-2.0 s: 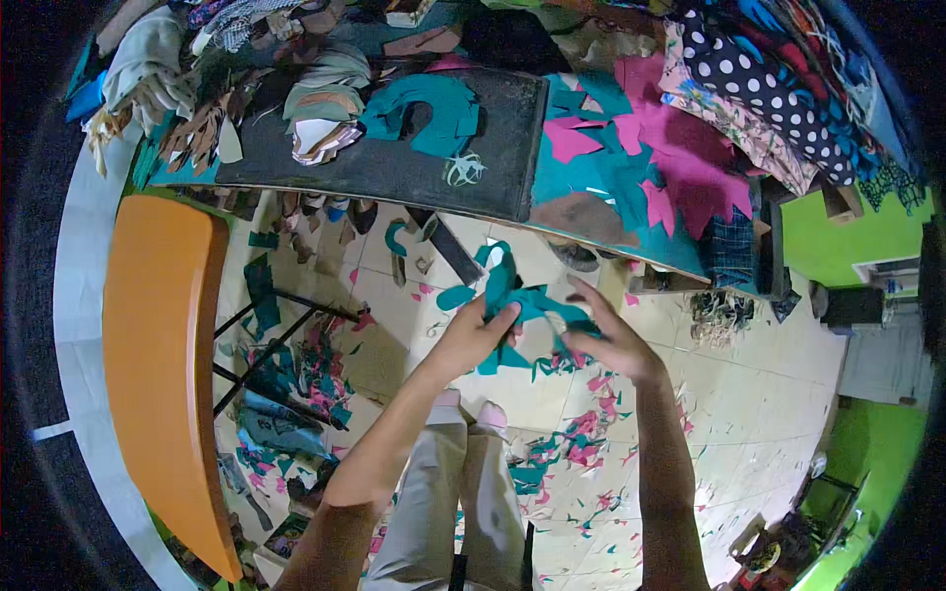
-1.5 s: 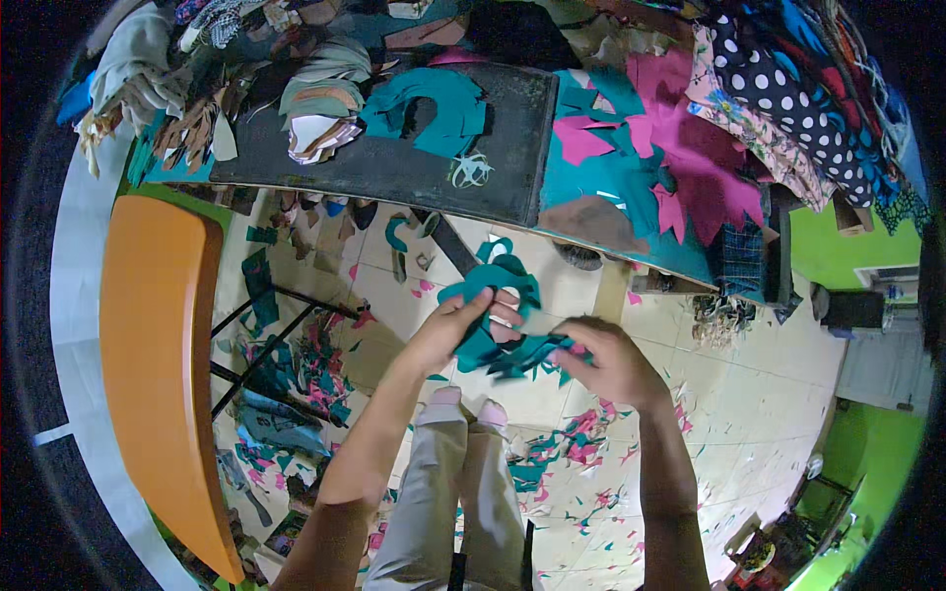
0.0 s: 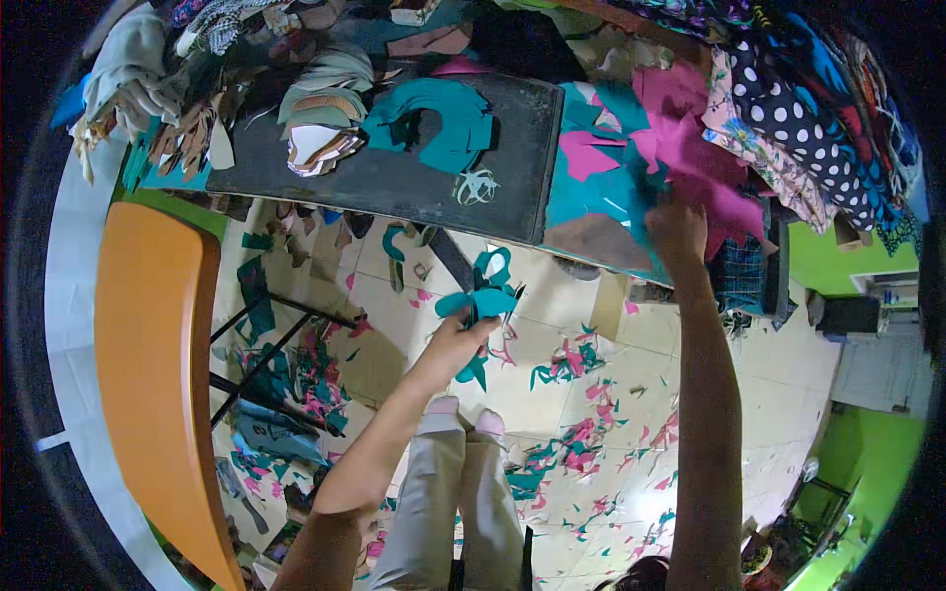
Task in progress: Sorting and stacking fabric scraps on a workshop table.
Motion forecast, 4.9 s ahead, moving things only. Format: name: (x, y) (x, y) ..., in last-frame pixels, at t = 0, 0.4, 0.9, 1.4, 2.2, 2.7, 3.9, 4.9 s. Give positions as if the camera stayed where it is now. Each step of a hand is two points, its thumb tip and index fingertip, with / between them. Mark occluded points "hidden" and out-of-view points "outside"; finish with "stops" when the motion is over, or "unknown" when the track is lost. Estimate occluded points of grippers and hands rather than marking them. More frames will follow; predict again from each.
bunch of teal fabric scraps: (482, 303) (487, 286) (491, 260) (470, 183) (486, 233) (514, 266) (384, 248) hidden
stack of teal fabric cutouts: (639, 192) (656, 182) (648, 197) (619, 115) (690, 197) (639, 248) (442, 193) (450, 130)
left hand: (494, 318)/(490, 327) (498, 294)/(497, 296) (505, 265)/(504, 279) (484, 184)/(488, 199) (498, 237)/(507, 251) (514, 252)/(524, 256) (420, 194)/(424, 196) (426, 124)/(430, 91)
right hand: (644, 210)/(662, 202) (672, 193)/(664, 180) (663, 210)/(672, 192) (619, 128)/(642, 120) (713, 182)/(700, 171) (669, 240)/(648, 185) (448, 199)/(441, 172) (491, 106)/(501, 82)

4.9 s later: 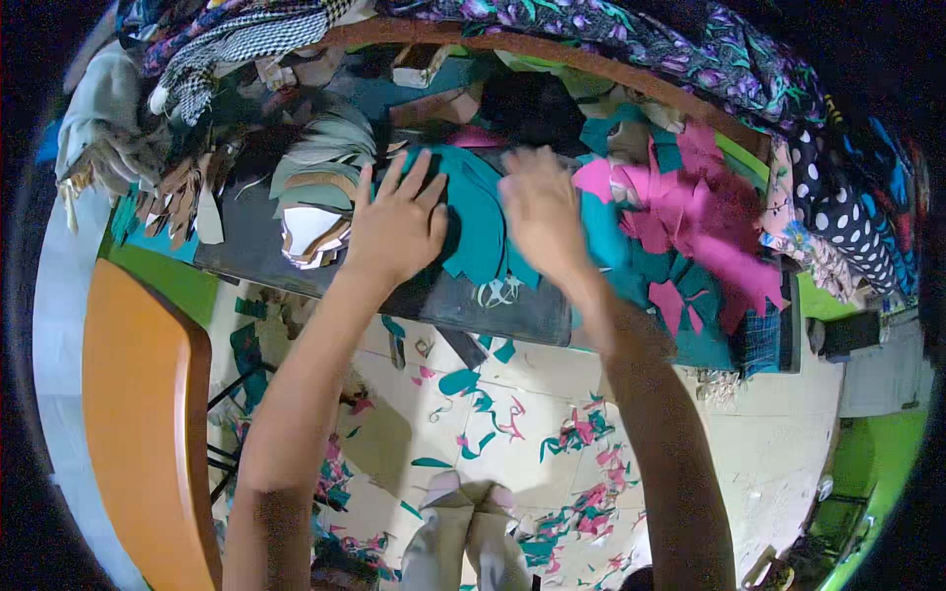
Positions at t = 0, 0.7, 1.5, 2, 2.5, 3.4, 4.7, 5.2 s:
stack of teal fabric cutouts: (470, 214) (494, 216) (449, 201) stops
teal fabric piece: hidden hidden (723, 333) (723, 333) (723, 333) (723, 333) (678, 307) (697, 308)
bunch of pink fabric cutouts: (742, 275) (742, 275) (742, 275) (753, 291) (741, 269) (738, 283) stops
left hand: (444, 207)/(447, 168) (457, 212)/(448, 165) (540, 287)/(528, 247) (630, 342)/(631, 310) (638, 310)/(638, 277) (643, 318)/(627, 279) (650, 338)/(639, 303) (627, 289)/(610, 252)
right hand: (516, 186)/(525, 157) (573, 155)/(583, 117) (661, 301)/(672, 276) (749, 298)/(755, 289) (688, 300)/(703, 263) (647, 284)/(655, 272) (670, 302)/(674, 259) (690, 287)/(685, 255)

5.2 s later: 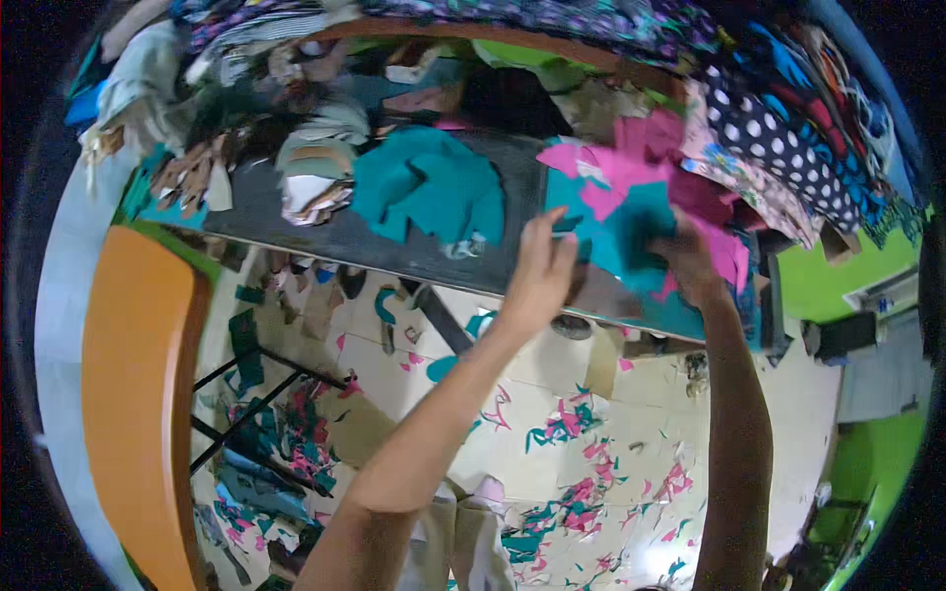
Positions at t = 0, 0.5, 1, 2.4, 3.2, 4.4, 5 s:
teal fabric piece: (627, 236) (427, 218) (390, 197) hidden hidden hidden hidden
bunch of pink fabric cutouts: (715, 245) (715, 245) (715, 245) (715, 245) (715, 245) (667, 240) (643, 285)
left hand: (577, 244)/(562, 214) (443, 231)/(431, 225) (416, 279)/(408, 229) (564, 586)/(568, 551) (529, 539)/(527, 508) (617, 368)/(616, 351) (624, 338)/(611, 314)
right hand: (642, 245)/(637, 218) (489, 232)/(486, 192) (432, 266)/(423, 217) (575, 582)/(575, 551) (649, 507)/(653, 482) (690, 244)/(703, 218) (677, 297)/(681, 272)

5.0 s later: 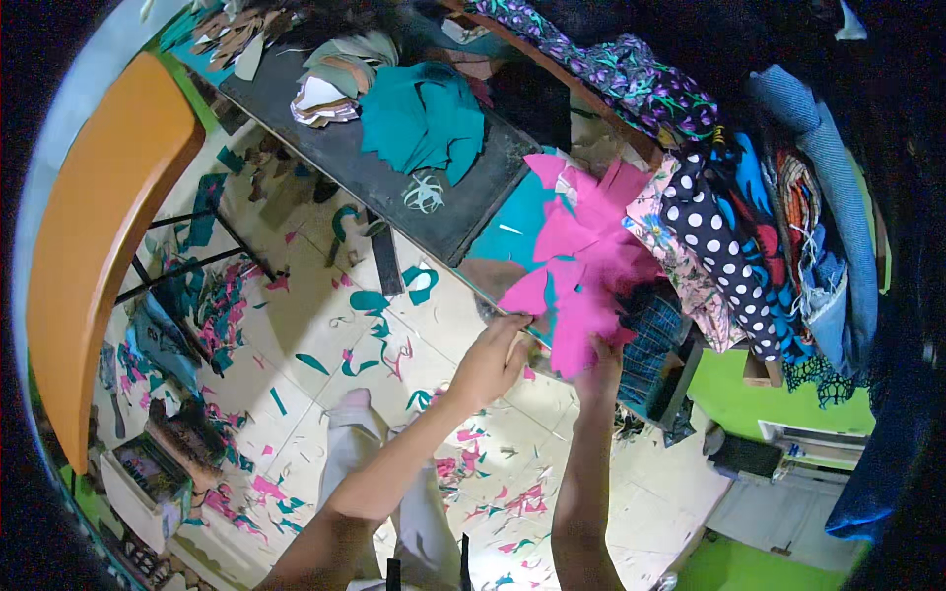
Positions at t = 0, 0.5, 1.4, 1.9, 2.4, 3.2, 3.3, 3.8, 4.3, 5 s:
bunch of pink fabric cutouts: (569, 310) (539, 304) (530, 278) (542, 268) (533, 268) (525, 263) stops
left hand: (526, 344)/(526, 319) (522, 299)/(529, 291) (506, 254)/(533, 259) (518, 261)/(528, 243) (522, 259)/(514, 225) (471, 273)/(474, 266) (476, 270)/(471, 254) (472, 244)/(485, 261) (449, 261)/(452, 248) (446, 269)/(454, 252)
right hand: (595, 336)/(610, 317) (572, 316)/(561, 294) (550, 294)/(556, 274) (529, 278)/(548, 261) (549, 263)/(550, 257) (538, 272)/(553, 263) (555, 269)/(559, 265) (504, 275)/(506, 262) (532, 280)/(544, 273) (512, 266)/(538, 241)

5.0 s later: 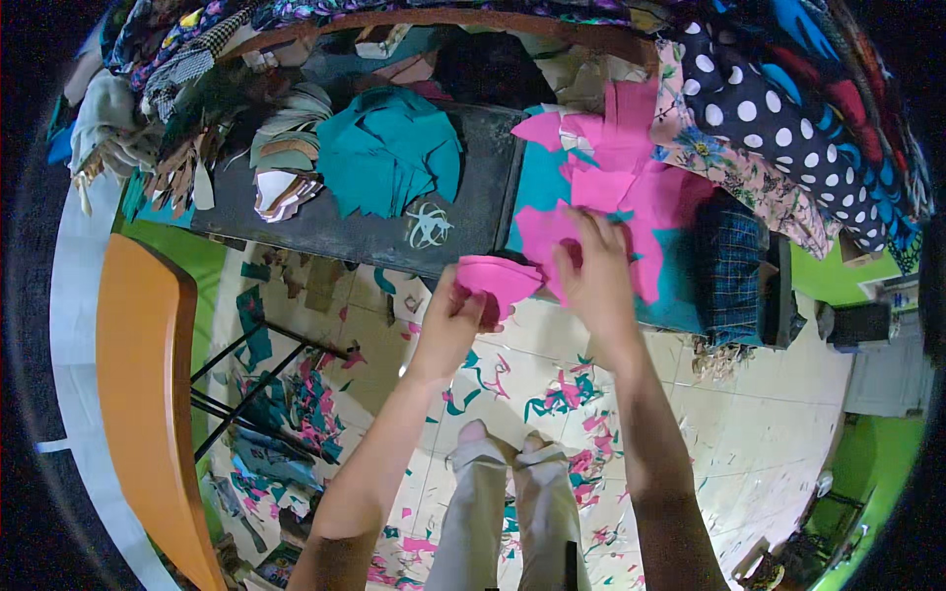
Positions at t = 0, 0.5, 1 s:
small stack of pink fabric pieces: (497, 282) (493, 283) (471, 302)
right hand: (553, 256)/(567, 215) (581, 231)/(586, 210) (502, 330)/(488, 292)

